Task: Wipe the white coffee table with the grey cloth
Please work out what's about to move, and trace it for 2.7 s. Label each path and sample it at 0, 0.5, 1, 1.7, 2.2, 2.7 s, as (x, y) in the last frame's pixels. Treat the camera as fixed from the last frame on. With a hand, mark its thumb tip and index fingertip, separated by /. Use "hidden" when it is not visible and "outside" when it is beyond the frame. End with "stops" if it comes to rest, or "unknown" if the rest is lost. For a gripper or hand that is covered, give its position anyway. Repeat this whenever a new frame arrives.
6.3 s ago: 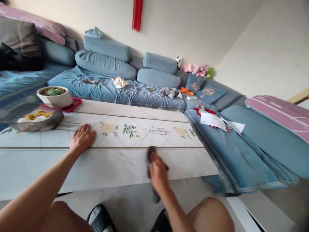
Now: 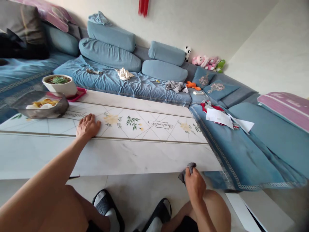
grey cloth: hidden hidden (164, 136) (161, 121) (176, 130) (139, 103)

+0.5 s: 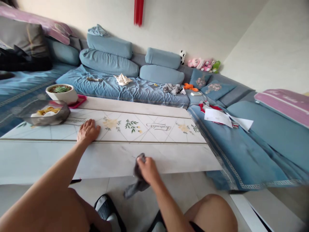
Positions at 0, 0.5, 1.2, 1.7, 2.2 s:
grey cloth: hidden (162, 138) (159, 124) (174, 132) (137, 107)

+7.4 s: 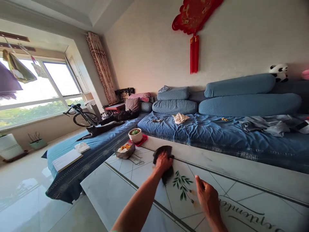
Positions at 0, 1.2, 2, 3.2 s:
grey cloth: (165, 161) (177, 185) (183, 167) (164, 164)
left hand: (170, 159)/(167, 152) (182, 204)/(186, 183) (187, 162)/(187, 153) (171, 164)/(172, 156)
right hand: (195, 175)/(200, 192) (195, 176)/(192, 186) (197, 175)/(194, 190) unknown

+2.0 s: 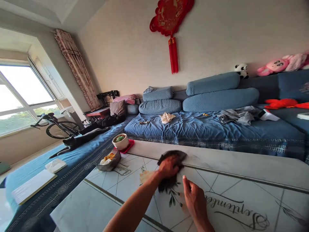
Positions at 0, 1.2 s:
grey cloth: (170, 168) (152, 168)
left hand: (173, 162)/(174, 153) (159, 167)/(159, 158)

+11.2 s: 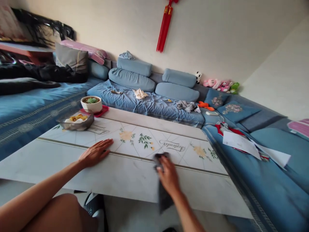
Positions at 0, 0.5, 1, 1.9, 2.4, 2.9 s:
grey cloth: (164, 180) (153, 176) (230, 208) (203, 163) (169, 160) (134, 140)
right hand: (159, 168)/(158, 161) (154, 167)/(155, 160) (230, 192)/(226, 188) (195, 150)/(194, 154) (166, 153)/(163, 150) (119, 138)/(121, 134)

